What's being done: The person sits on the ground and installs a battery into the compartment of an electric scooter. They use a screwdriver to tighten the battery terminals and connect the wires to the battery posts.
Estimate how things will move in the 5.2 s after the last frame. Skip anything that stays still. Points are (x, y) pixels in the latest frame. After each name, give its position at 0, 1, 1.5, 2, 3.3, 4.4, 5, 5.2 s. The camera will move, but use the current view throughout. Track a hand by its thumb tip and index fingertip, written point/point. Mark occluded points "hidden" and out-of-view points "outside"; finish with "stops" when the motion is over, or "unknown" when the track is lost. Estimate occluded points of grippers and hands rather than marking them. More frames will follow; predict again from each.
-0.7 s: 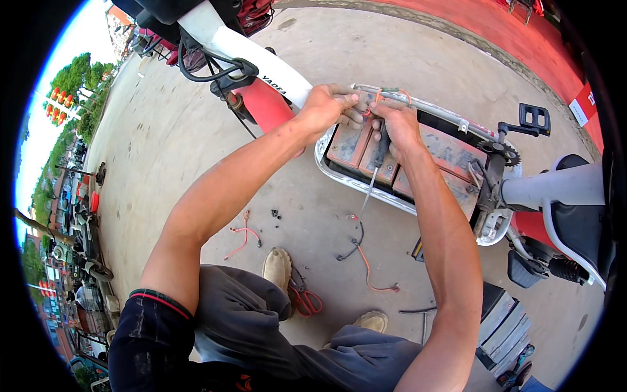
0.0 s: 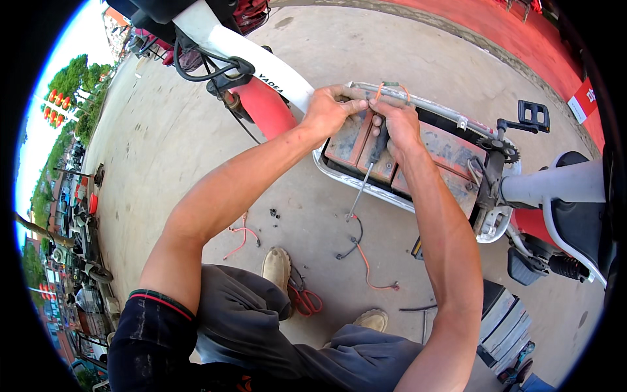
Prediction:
black-handled screwdriver: (372, 163) (390, 140) (431, 80) (406, 84) (377, 71) (359, 54) (361, 52) (352, 50)
short orange battery wire: (381, 89) (379, 89) (380, 85) (379, 86) (369, 98) hidden (382, 85) (366, 82)
left hand: (365, 102)/(364, 101) (368, 99)/(367, 100) (368, 103)/(375, 99) (370, 106)/(374, 102) (377, 98)/(370, 106) (367, 88)/(361, 93) (362, 84)/(358, 81) (354, 139)/(354, 116)
right hand: (372, 100)/(369, 104) (397, 80)/(395, 70) (482, 35)/(467, 40) (425, 37)/(424, 45) (368, 70)/(371, 41) (352, 51)/(358, 33) (350, 32)/(362, 23) (340, 33)/(353, 23)

